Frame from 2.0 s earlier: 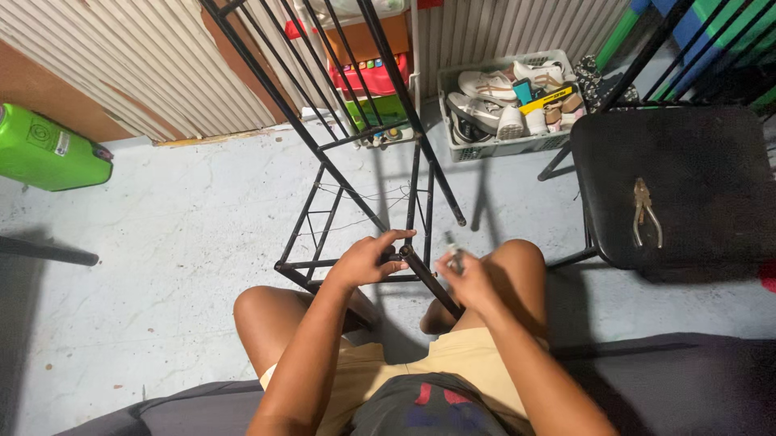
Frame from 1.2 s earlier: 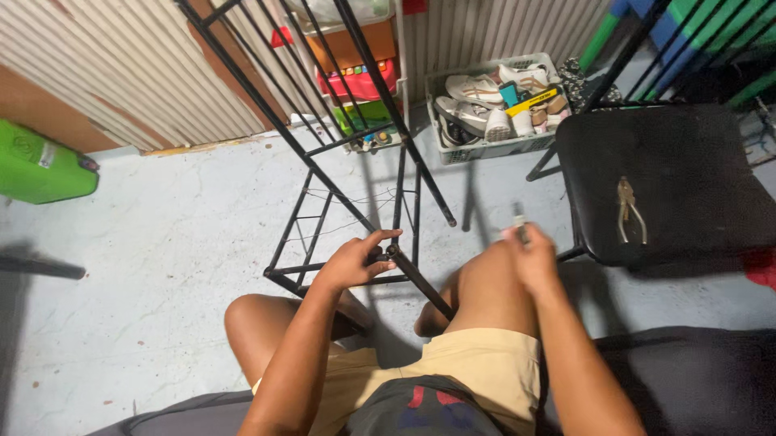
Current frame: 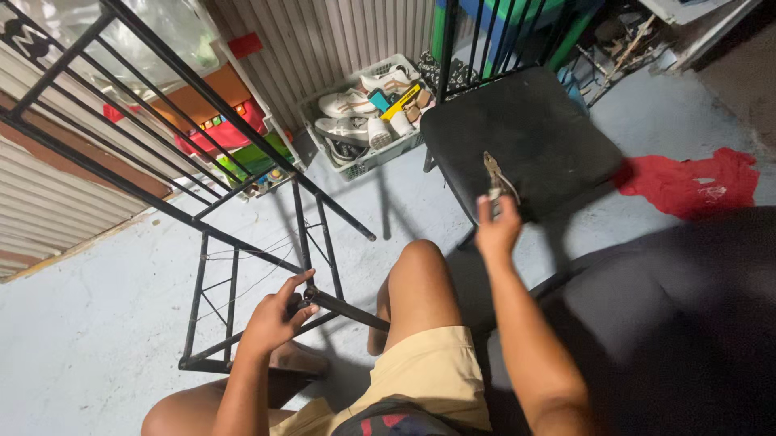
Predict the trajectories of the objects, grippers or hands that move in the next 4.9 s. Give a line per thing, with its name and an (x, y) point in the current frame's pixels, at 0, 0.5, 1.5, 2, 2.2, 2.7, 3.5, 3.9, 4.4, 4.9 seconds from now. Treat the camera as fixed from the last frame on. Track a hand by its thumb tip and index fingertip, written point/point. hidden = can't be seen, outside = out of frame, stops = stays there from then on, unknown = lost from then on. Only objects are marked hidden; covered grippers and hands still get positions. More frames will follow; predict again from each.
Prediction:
black metal chair frame without seat: (236, 191) (254, 187) (269, 196) (286, 190) (294, 187) (284, 188) (318, 186) (309, 201) (296, 202) (303, 201)
black and white screwdriver: (495, 197) (352, 273) (387, 267) (383, 260) (389, 264) (375, 270) (388, 271) (381, 250) (306, 265) (208, 318)
left hand: (318, 310)/(311, 271) (348, 304)/(341, 263) (223, 315)/(237, 316) (251, 310)/(253, 322) (253, 305)/(252, 315) (247, 302)/(243, 314) (278, 295)/(273, 307) (292, 342)/(272, 319) (277, 334)/(265, 317) (272, 337)/(245, 323)
right hand: (482, 198)/(490, 198) (342, 280)/(350, 280) (366, 282)/(376, 282) (371, 277)/(385, 281) (373, 277)/(387, 281) (365, 282)/(375, 284) (381, 285)/(394, 286) (380, 255)/(387, 253) (303, 275)/(305, 252) (208, 323)/(174, 303)

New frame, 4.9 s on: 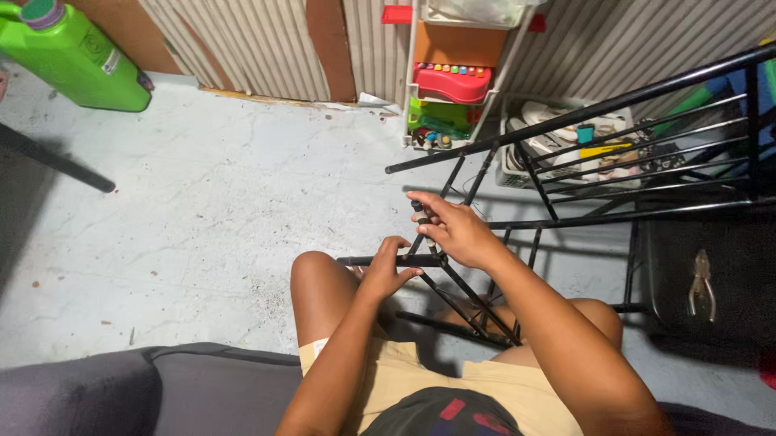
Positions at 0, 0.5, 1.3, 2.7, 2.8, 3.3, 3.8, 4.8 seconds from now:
black and white screwdriver: (426, 225) (417, 227) (415, 233) (416, 235) (416, 238) (420, 245) (428, 246) hidden
right hand: (421, 229)/(410, 195) (413, 229)/(395, 199) (401, 226)/(397, 221) (403, 214)/(402, 226) (397, 213)/(401, 229) (394, 216)/(417, 233) (397, 203)/(414, 230) (395, 210)/(409, 228)

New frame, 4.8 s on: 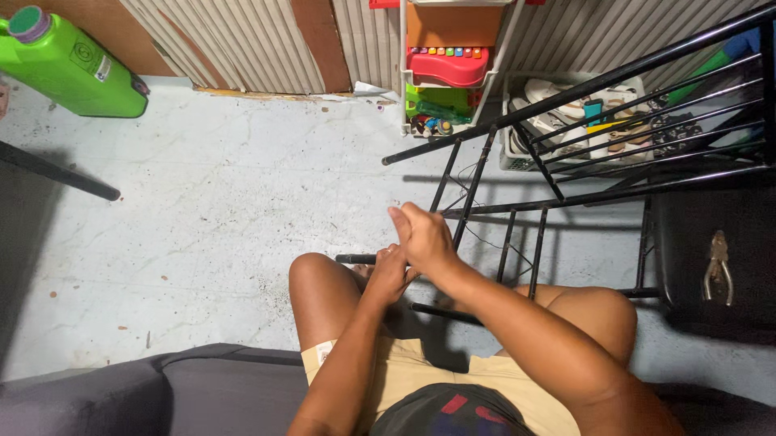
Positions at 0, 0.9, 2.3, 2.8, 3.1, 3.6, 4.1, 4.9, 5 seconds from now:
black and white screwdriver: hidden hidden (418, 228) (404, 214) (406, 215) (395, 224) (390, 226) (334, 184) (343, 191)
left hand: (426, 270)/(419, 249) (427, 266)/(414, 247) (428, 271)/(417, 247) (411, 248)/(391, 214) (402, 212)/(402, 190) (392, 216)/(395, 214) (391, 211)/(394, 219) (351, 176)/(342, 183) (363, 188)/(353, 188)
right hand: (393, 209)/(409, 227) (389, 212)/(404, 212) (401, 210)/(413, 227) (402, 216)/(403, 221) (431, 246)/(436, 227) (450, 281)/(455, 282) (447, 278)/(457, 284) (454, 275)/(460, 276) (455, 275)/(463, 275)

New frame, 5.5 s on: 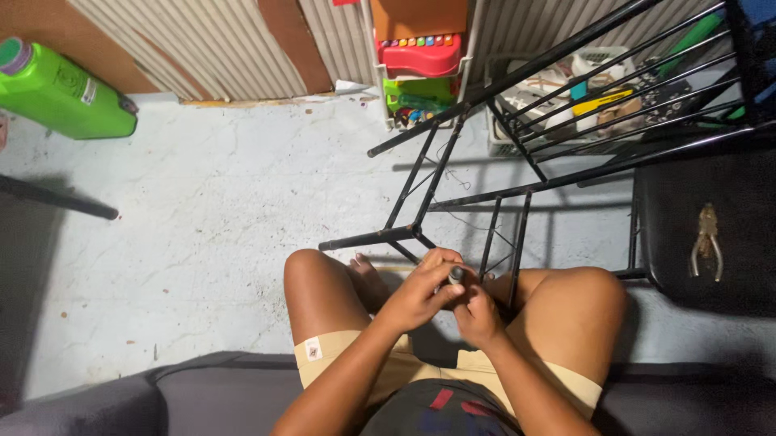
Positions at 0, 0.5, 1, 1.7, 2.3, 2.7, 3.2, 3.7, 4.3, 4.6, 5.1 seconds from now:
black metal chair frame without seat: (518, 142) (523, 132) (540, 139) (448, 119) (394, 187) (368, 205) (355, 208) (363, 223) (352, 205) stops
black and white screwdriver: (456, 277) (474, 271) (478, 271) (490, 251) (551, 183) (539, 239) (537, 222) (544, 201) (535, 215) (542, 229) (539, 213)
left hand: (461, 290)/(465, 272) (481, 119)/(471, 101) (577, 72)/(567, 39) (442, 72)/(422, 61) (349, 173)/(349, 181) (331, 176)/(330, 188) (320, 158)/(320, 165) (348, 176)/(342, 183) (332, 169)/(327, 177) (336, 172)/(329, 184) (336, 179)/(329, 190)
right hand: (451, 291)/(449, 276) (465, 287)/(484, 286) (473, 290)/(475, 283) (497, 271)/(502, 260) (566, 197)/(556, 190) (529, 239)/(523, 245) (523, 232)/(525, 234) (530, 208)/(537, 219) (524, 221)/(525, 231) (528, 235)/(533, 245) (524, 218)/(531, 232)

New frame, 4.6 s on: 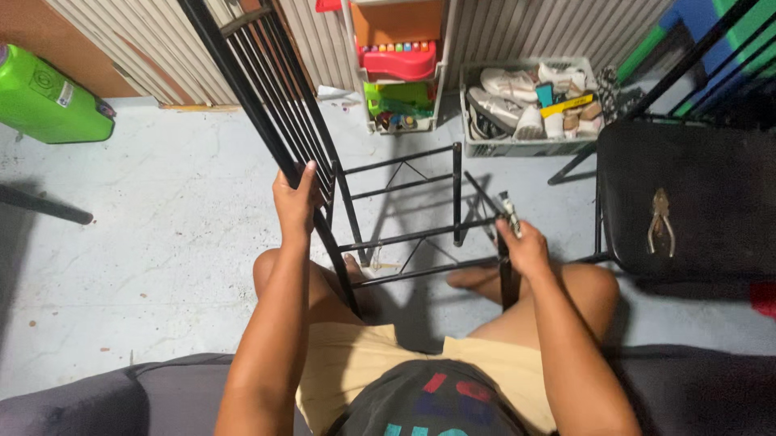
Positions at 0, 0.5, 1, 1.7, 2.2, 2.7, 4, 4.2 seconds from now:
black and white screwdriver: (512, 217) (509, 201) (502, 194) (543, 204) (546, 244) (533, 239) (526, 255) (529, 248)
left hand: (312, 163)/(305, 175) (311, 168)/(304, 179) (316, 166)/(310, 178) (296, 180)/(288, 187) (285, 178)/(279, 190) (291, 181)/(284, 193) (315, 186)/(309, 195) (314, 187)/(307, 198)
right hand: (499, 223)/(505, 232) (495, 206)/(502, 220) (490, 197)/(499, 211) (541, 212)/(540, 223) (536, 249)/(534, 241) (517, 239)/(523, 232) (523, 257)/(526, 244) (524, 252)/(527, 239)

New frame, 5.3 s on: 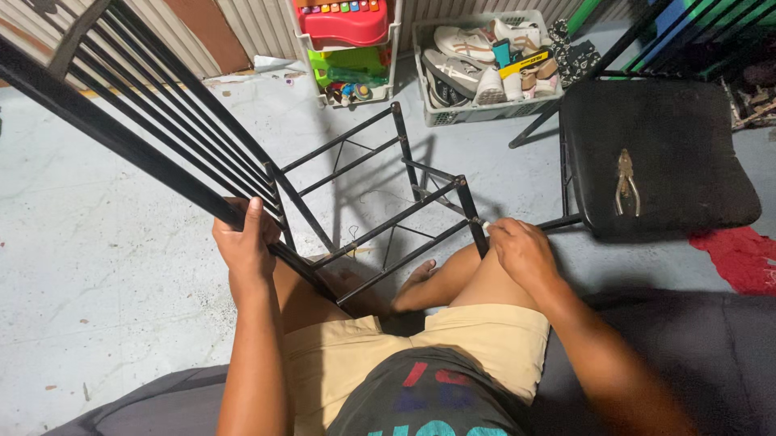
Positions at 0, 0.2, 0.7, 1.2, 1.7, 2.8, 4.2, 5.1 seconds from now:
black metal chair frame without seat: (280, 208) (282, 206) (281, 205) (280, 205) (278, 205) (279, 208) (265, 204) (261, 210)
black and white screwdriver: (490, 228) (490, 229) (489, 228) (488, 224) (487, 222) (499, 228) (474, 216) (479, 229)
left hand: (257, 200)/(251, 211) (258, 200)/(251, 211) (259, 198)/(250, 208) (261, 195)/(255, 206) (264, 197)/(257, 207) (261, 198)/(255, 209) (420, 199)/(405, 193) (423, 206)/(410, 197)
right hand: (496, 238)/(491, 230) (497, 239)/(491, 233) (490, 229)/(499, 233) (486, 222)/(498, 229) (488, 233)/(495, 229) (499, 220)/(496, 230) (473, 219)/(486, 227) (482, 229)/(486, 238)

